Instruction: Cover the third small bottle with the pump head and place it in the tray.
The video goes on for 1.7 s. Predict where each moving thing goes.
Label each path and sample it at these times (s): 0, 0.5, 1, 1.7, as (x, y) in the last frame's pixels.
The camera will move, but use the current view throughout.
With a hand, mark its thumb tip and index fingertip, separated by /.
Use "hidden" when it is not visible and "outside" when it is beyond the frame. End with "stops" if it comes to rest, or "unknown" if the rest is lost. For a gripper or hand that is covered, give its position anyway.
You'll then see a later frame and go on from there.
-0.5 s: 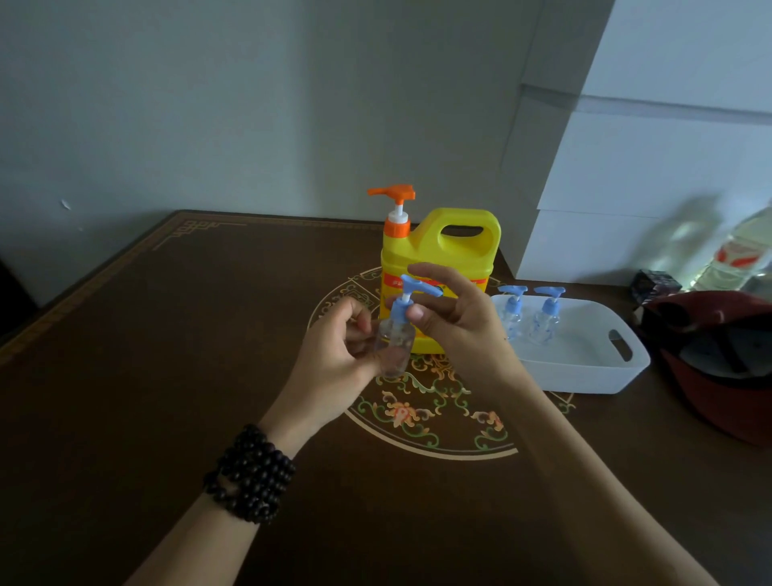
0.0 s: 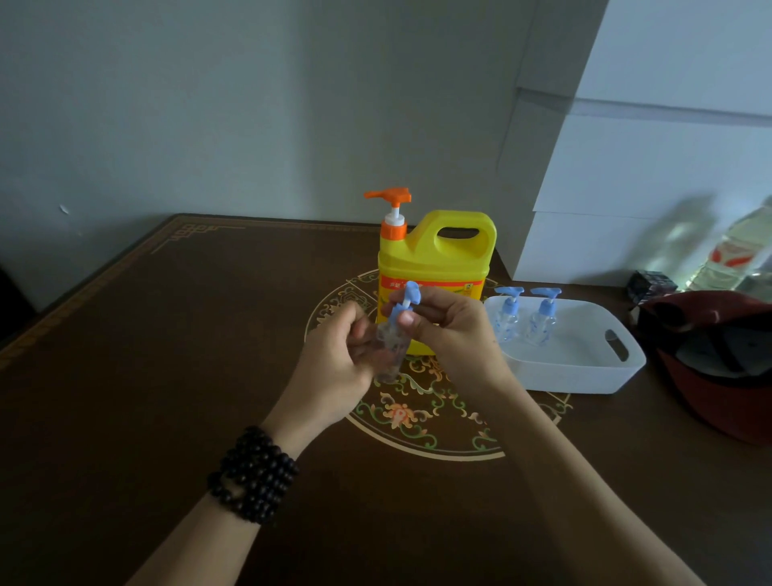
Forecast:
small clear bottle with blue pump head: (393, 337) (396, 337) (428, 331) (589, 318)
left hand: (392, 349)/(356, 342) (390, 353)/(362, 344) (421, 345)/(394, 336) (536, 296)/(532, 279)
right hand: (397, 313)/(392, 297) (405, 315)/(400, 296) (434, 308)/(433, 292) (601, 291)/(606, 279)

